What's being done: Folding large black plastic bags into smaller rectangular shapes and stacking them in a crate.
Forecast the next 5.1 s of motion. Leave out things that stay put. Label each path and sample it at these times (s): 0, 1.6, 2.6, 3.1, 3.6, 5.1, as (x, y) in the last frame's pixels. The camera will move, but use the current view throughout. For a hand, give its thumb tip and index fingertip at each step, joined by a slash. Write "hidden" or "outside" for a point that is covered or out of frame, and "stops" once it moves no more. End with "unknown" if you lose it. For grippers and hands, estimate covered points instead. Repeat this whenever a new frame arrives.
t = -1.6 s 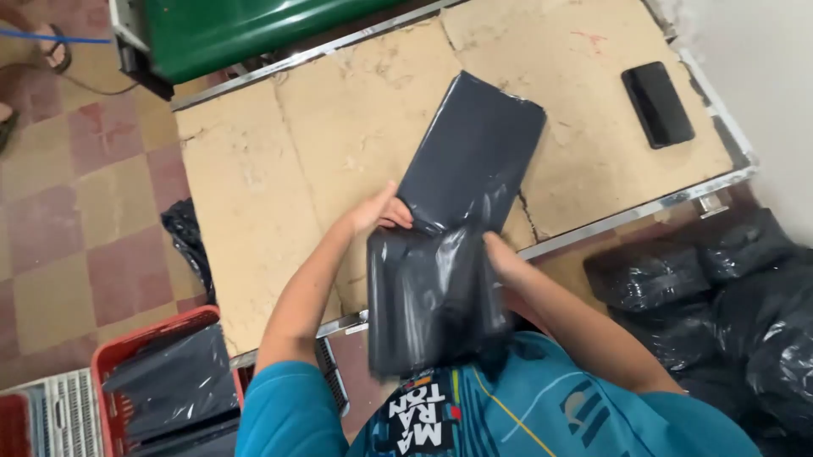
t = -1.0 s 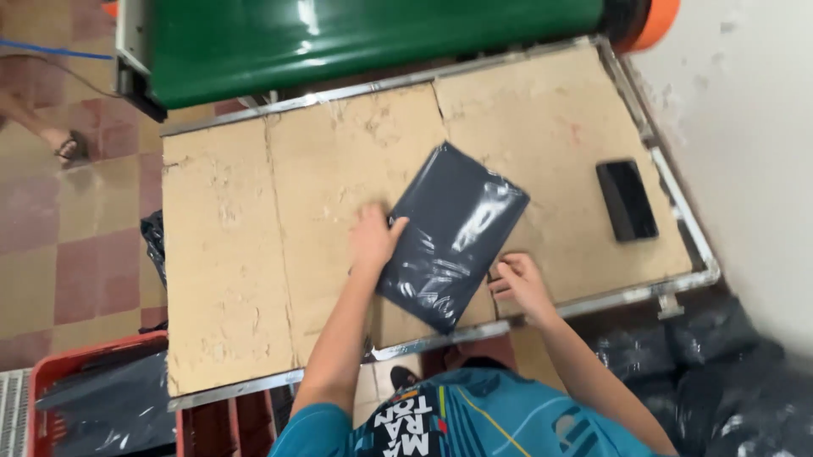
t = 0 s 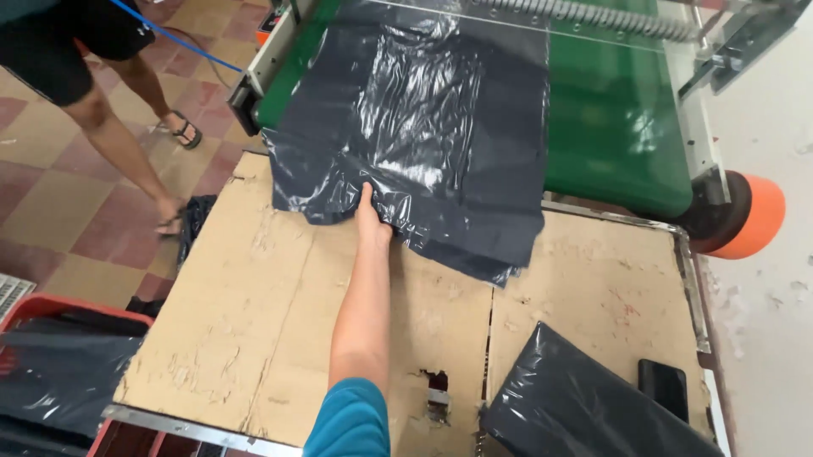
black plastic bag: (578, 406) (586, 422) stops
black plastic bag: (419, 127) (394, 298) (413, 233) (360, 237) (334, 277) (353, 265)
left hand: (368, 182)/(373, 184) (203, 177)/(205, 176) (252, 274)/(236, 286) (188, 313)/(184, 323) (125, 367)/(124, 375) (339, 238)/(329, 208)
right hand: (659, 431)/(698, 408) (696, 409)/(712, 415) (562, 349)/(566, 350) (525, 376)/(533, 372) (489, 381)/(504, 373) (474, 194)/(485, 179)

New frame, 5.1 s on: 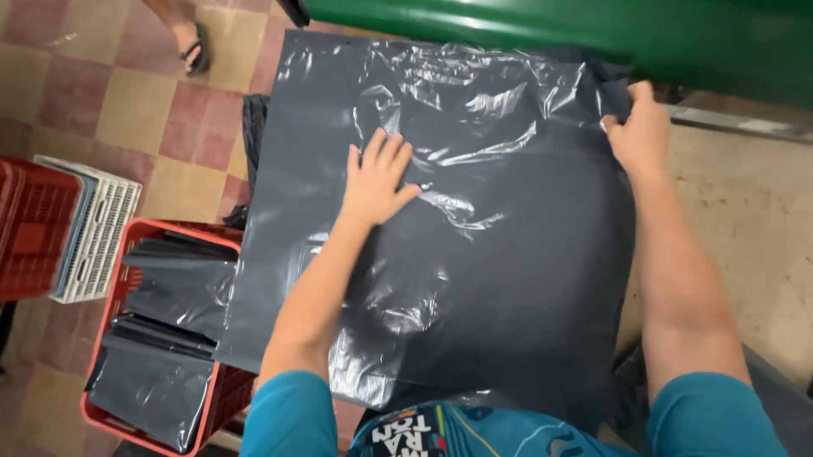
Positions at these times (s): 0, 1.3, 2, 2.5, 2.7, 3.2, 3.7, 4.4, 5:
black plastic bag: (438, 222) (437, 279) (403, 265) (393, 273) (391, 277) (403, 280) (409, 274) (471, 313) (464, 302)
left hand: (421, 189)/(406, 147) (292, 146)/(287, 141) (245, 289)/(248, 294) (286, 294)/(275, 270) (410, 284)/(408, 249) (289, 276)/(260, 241) (290, 306)/(297, 296) (372, 274)/(379, 281) (382, 284)/(373, 274)
right hand: (607, 115)/(629, 91) (591, 190)/(594, 183) (552, 364)/(544, 372) (487, 352)/(497, 345) (400, 276)/(410, 247) (476, 290)/(518, 266) (381, 352)/(403, 314) (449, 380)/(424, 358) (493, 413)/(484, 409)

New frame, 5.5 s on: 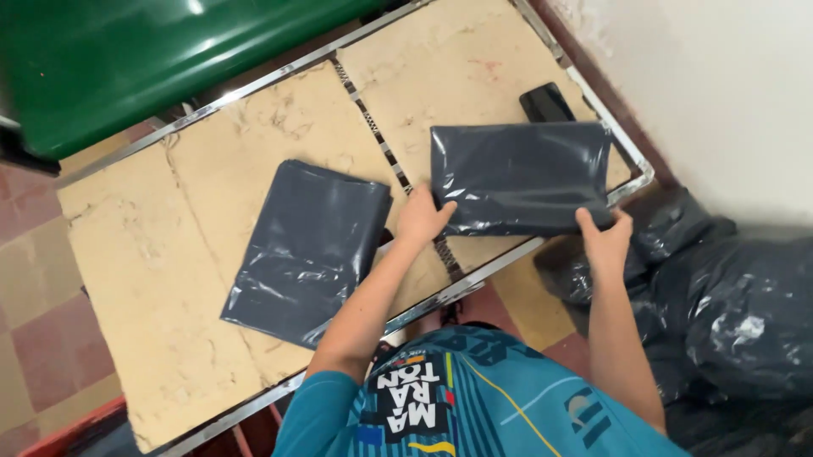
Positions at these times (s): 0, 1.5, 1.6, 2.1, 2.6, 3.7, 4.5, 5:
black plastic bag: (521, 178) (300, 253) (303, 253) (311, 246) (324, 231) outside outside outside
black plastic bag: (309, 251) hidden hidden hidden hidden outside hidden hidden
left hand: (451, 200)/(430, 192) (275, 308)/(248, 295) (270, 299)/(241, 280) (279, 269)/(236, 256) (302, 204)/(280, 193) outside outside outside
right hand: (582, 210)/(610, 210) (317, 285)/(299, 255) (302, 351)/(275, 305) (303, 372)/(281, 309) (308, 343)/(288, 315) outside outside outside

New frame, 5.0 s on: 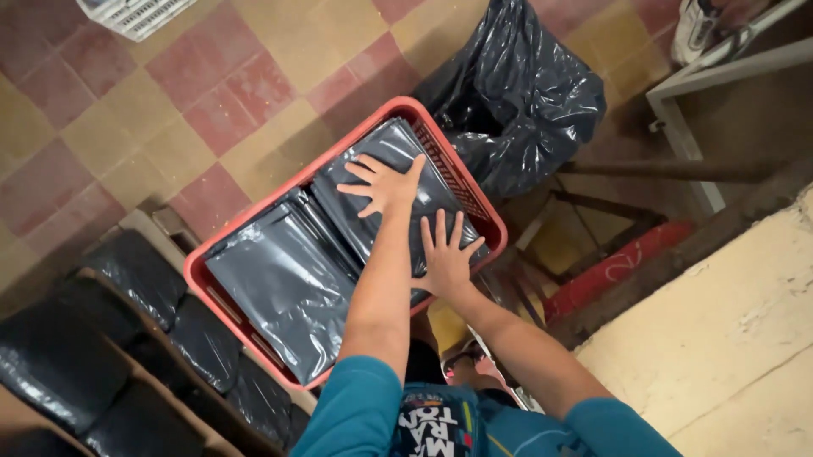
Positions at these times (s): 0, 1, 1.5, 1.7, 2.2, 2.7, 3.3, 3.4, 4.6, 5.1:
black plastic bag: (400, 209) (409, 207) (417, 228) stops
left hand: (423, 157)/(360, 160) (424, 146)/(360, 150) (411, 243)/(379, 226) (489, 316)/(461, 284) outside/(712, 446) outside/(692, 450) outside outside outside outside
right hand: (410, 290)/(423, 223) (415, 271)/(422, 210) (640, 369)/(643, 324) (730, 440)/(742, 411) outside outside outside outside outside outside

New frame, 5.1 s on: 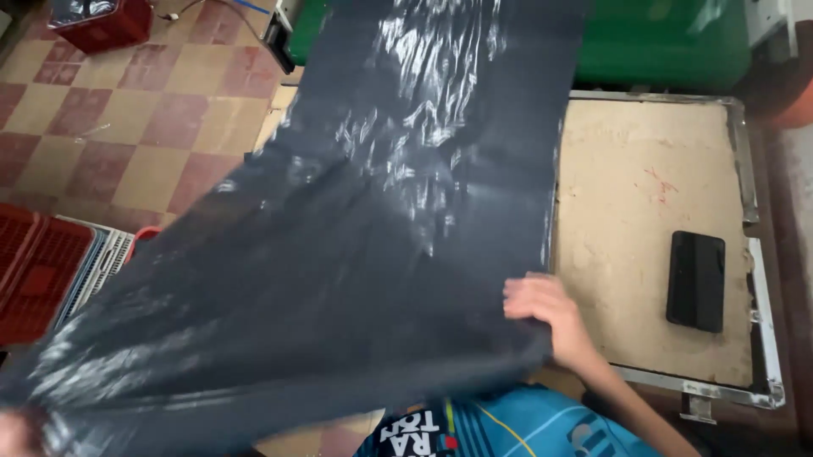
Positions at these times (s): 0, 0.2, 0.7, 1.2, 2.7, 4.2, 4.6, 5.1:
black plastic bag: (381, 228) (403, 243) (435, 156) (426, 153) (426, 204) (424, 239) stops
right hand: (514, 317)/(508, 313) (547, 384)/(539, 381) (565, 195)/(571, 197) (558, 263)/(569, 272) (545, 126)/(571, 110) (574, 191)/(562, 190) (584, 184)/(564, 171) (522, 174)/(531, 149)

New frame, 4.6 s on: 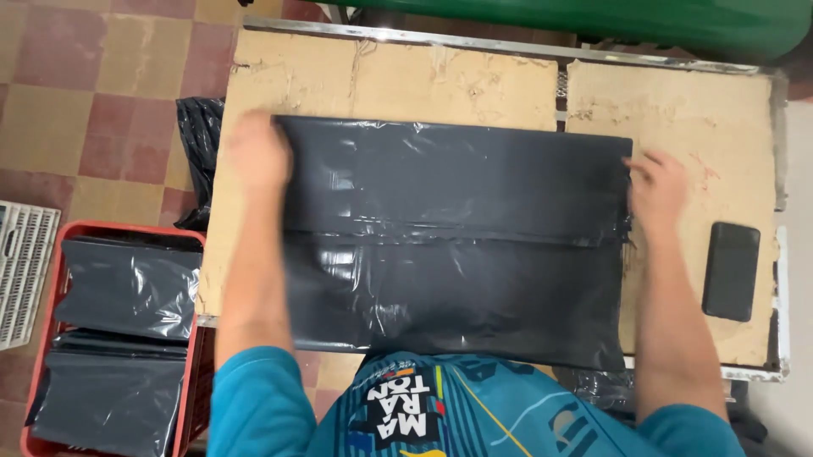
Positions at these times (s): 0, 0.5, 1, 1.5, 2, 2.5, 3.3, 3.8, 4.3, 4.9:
black plastic bag: (451, 235) (450, 233) (462, 162) (454, 196) (457, 197) (461, 196) (454, 200) (460, 266) (520, 225) (520, 235)
left hand: (286, 141)/(270, 112) (343, 139)/(335, 112) (283, 94)/(276, 85) (313, 244)/(315, 224) (438, 224)/(428, 190) (416, 177)/(396, 137) (341, 247)/(346, 223) (426, 259)/(423, 264) (437, 208)/(426, 215) (442, 214)/(425, 217)
right hand: (640, 177)/(618, 161) (561, 157)/(573, 127) (687, 113)/(691, 108) (590, 268)/(591, 257) (478, 232)/(491, 194) (524, 179)/(555, 145) (469, 264)/(495, 227) (415, 311)/(417, 311) (498, 292)/(501, 278) (448, 247)/(451, 214)

